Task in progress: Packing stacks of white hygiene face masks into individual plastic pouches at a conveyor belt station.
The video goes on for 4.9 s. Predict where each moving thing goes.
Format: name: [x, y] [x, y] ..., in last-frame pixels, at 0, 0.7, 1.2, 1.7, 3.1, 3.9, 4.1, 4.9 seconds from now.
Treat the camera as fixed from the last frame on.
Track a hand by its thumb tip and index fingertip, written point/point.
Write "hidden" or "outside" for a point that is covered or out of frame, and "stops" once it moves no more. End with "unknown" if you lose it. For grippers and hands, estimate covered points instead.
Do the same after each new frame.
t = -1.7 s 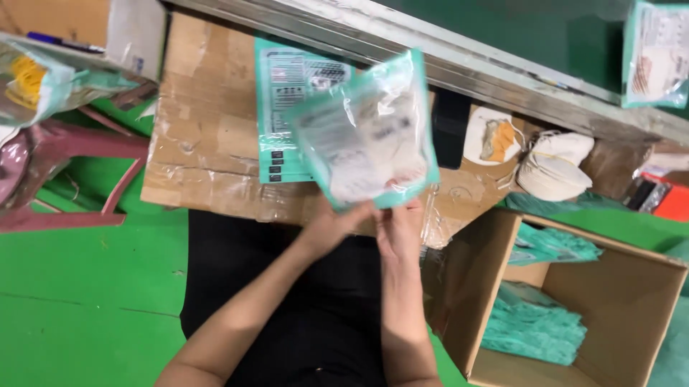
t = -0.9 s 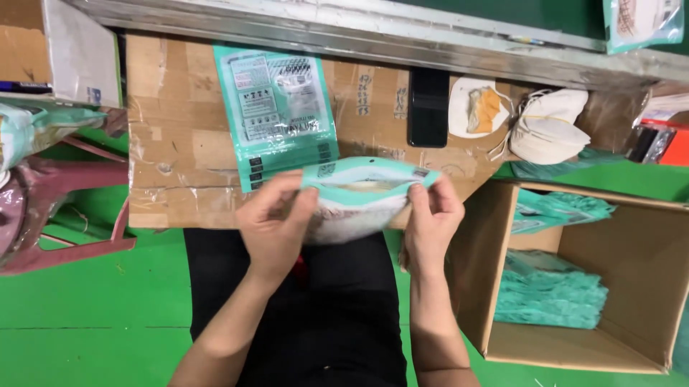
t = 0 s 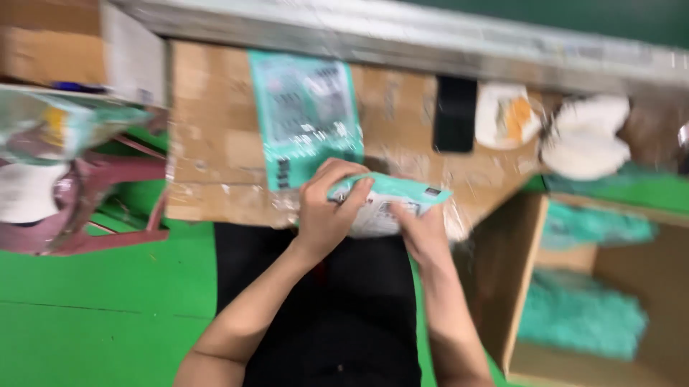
teal plastic mask pouch: [385, 204] [506, 119] [624, 37] stops
teal plastic mask pouch: [307, 116] [307, 116] [307, 116] [307, 116] [339, 123] [372, 139] [345, 183] [376, 225]
stack of white face masks: hidden outside [418, 182] [428, 204] [368, 191] [386, 146] hidden hidden
left hand: [365, 177]/[362, 172] [345, 0]/outside [404, 222]/[385, 137] [416, 215]/[402, 151] [344, 202]/[339, 185] [389, 238]/[390, 228] [375, 233]/[377, 212] [350, 206]/[351, 204]
right hand: [388, 206]/[394, 191] [457, 160]/[488, 122] [406, 204]/[454, 156] [415, 216]/[440, 178] [374, 174]/[381, 158] [394, 181]/[389, 166] [386, 205]/[391, 189] [432, 193]/[431, 194]

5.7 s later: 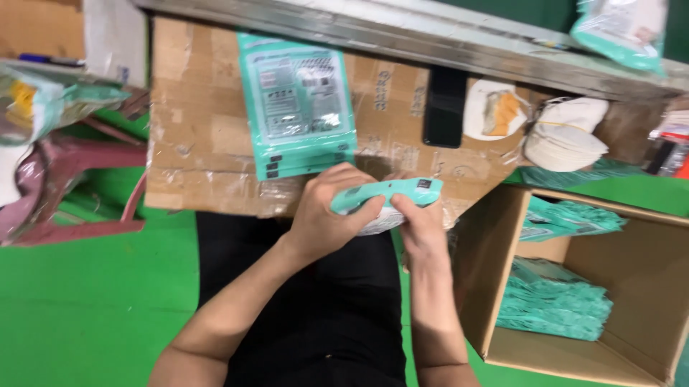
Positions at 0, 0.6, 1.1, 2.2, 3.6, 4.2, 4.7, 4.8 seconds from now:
teal plastic mask pouch: [298, 105] [298, 105] [298, 105] [303, 98] [279, 101] [271, 102] [309, 117] [309, 117]
pile of empty teal pouches: [298, 105] [298, 105] [298, 105] [302, 96] [281, 98] [273, 99] [312, 121] [312, 121]
left hand: [379, 203]/[377, 192] [457, 265]/[491, 239] outside [274, 158]/[245, 128] [287, 143]/[238, 105] [275, 140]/[226, 106] outside outside
right hand: [393, 201]/[392, 184] [658, 147]/[635, 140] [391, 162]/[388, 156] [357, 120]/[360, 103] [332, 123]/[348, 85] [352, 117]/[365, 82] [407, 124]/[412, 104] [405, 122]/[408, 103]

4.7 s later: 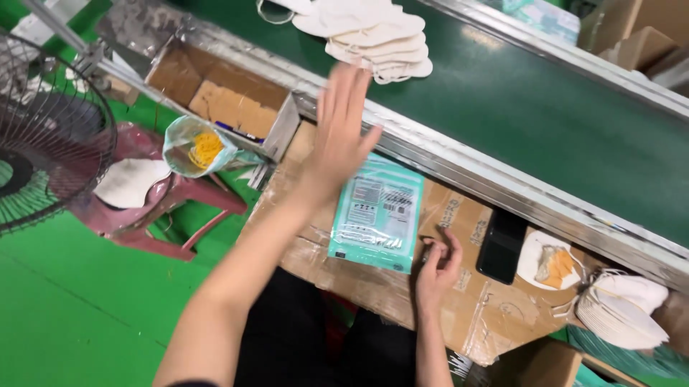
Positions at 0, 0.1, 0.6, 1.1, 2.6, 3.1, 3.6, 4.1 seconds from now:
teal plastic mask pouch: [377, 215] [377, 215] [377, 215] [377, 215] [338, 197] [360, 204] [363, 186] [380, 230]
stack of white face masks: [371, 38] [385, 35] [456, 247] [458, 283] [378, 268] [387, 260] [394, 242] hidden
left hand: [382, 124]/[368, 70] [391, 81]/[391, 19] [451, 257]/[474, 249] [430, 309]/[440, 236] [363, 246]/[362, 244] [375, 265]/[375, 258] [373, 248]/[374, 239] [403, 299]/[408, 282]
right hand: [437, 244]/[446, 230] [437, 242]/[443, 228] [463, 271]/[513, 255] [439, 295]/[498, 277] [394, 259]/[407, 241] [400, 259]/[410, 251] [401, 273]/[404, 262] [412, 284]/[423, 274]

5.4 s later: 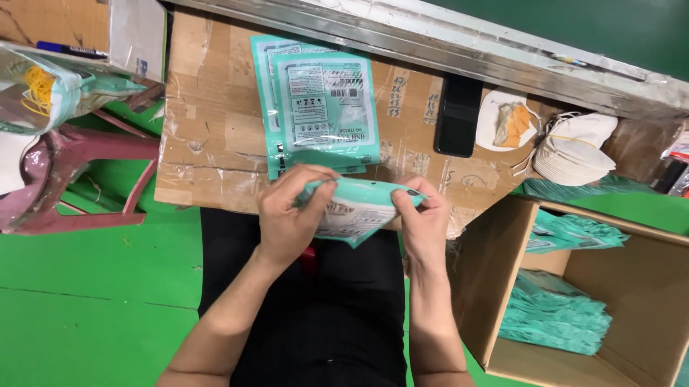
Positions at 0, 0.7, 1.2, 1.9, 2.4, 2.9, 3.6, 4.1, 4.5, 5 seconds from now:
teal plastic mask pouch: [361, 210] [341, 200] [374, 192] outside stops
teal plastic mask pouch: [325, 110] [325, 110] [325, 110] [325, 110] [325, 110] [307, 116] [298, 121] [295, 125] [296, 122] [296, 112]
pile of empty teal pouches: [314, 105] [314, 105] [314, 105] [314, 105] [314, 105] [305, 114] [294, 118] [291, 124] [292, 119] [295, 108]
left hand: [334, 182]/[333, 179] [361, 195]/[350, 186] [370, 168]/[362, 133] outside [290, 62]/[265, 8] [272, 150]/[244, 118] [259, 149]/[233, 124] [253, 154]/[231, 134] [271, 157]/[239, 129] [270, 129]/[220, 85]
right hand: [396, 191]/[398, 194] [369, 202]/[372, 196] [426, 173]/[428, 162] [461, 147]/[463, 134] [396, 160]/[399, 143] [351, 146]/[374, 109] [338, 163]/[355, 132] [335, 164]/[354, 132] [329, 167]/[347, 133] [339, 162]/[366, 127]

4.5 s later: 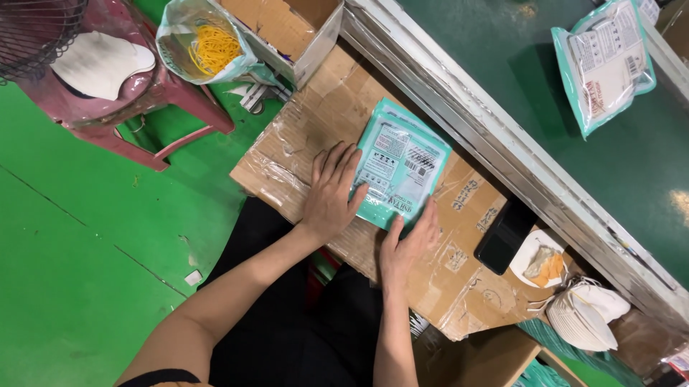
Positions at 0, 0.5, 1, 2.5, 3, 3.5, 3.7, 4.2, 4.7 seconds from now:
teal plastic mask pouch: [398, 169] [409, 163] [409, 163] [409, 163] [409, 163] [409, 163] [409, 163] [417, 160] [415, 165]
pile of empty teal pouches: [398, 166] [414, 161] stops
stack of white face masks: hidden outside outside [491, 286] [485, 277] [487, 279] [479, 270] [498, 263] [408, 243]
left hand: [366, 185]/[356, 151] [388, 166]/[378, 117] [493, 1]/outside [459, 249]/[475, 252] [447, 309]/[476, 235] [455, 291]/[485, 234] [455, 271]/[467, 229] [380, 202]/[393, 196] [408, 210]/[410, 206]
right hand: [399, 217]/[432, 198] [413, 218]/[453, 202] [439, 223]/[470, 207] [486, 295]/[521, 269] [462, 294]/[541, 282] [457, 280]/[516, 267] [461, 290]/[460, 283] [504, 277]/[524, 269] [423, 234]/[427, 232]

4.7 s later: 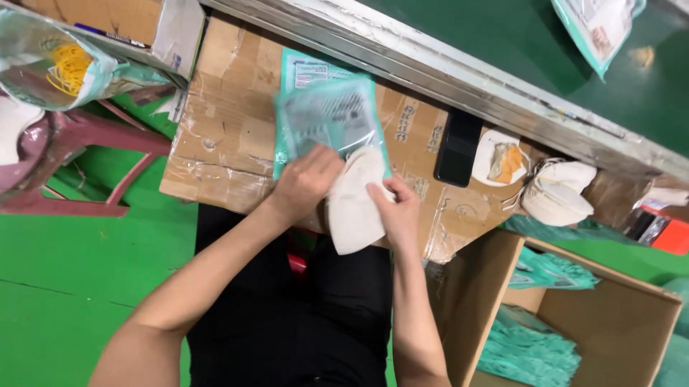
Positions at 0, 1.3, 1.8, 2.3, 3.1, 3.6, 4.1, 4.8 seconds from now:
teal plastic mask pouch: [328, 124] [419, 195] [418, 223] [408, 229] outside hidden hidden hidden
teal plastic mask pouch: [312, 68] [312, 68] [312, 68] [312, 68] [312, 68] [312, 68] [312, 68] [308, 116]
stack of white face masks: hidden hidden hidden hidden hidden [481, 220] [432, 212] [361, 182]
left hand: [338, 170]/[338, 166] [417, 219]/[424, 188] [380, 195]/[378, 190] [398, 209]/[397, 204] unknown
right hand: [370, 187]/[374, 183] [415, 213]/[425, 202] [468, 209]/[468, 208] [442, 211]/[440, 209] [553, 198]/[549, 188] [448, 220]/[485, 193] [412, 222]/[464, 189] [385, 175]/[381, 162]

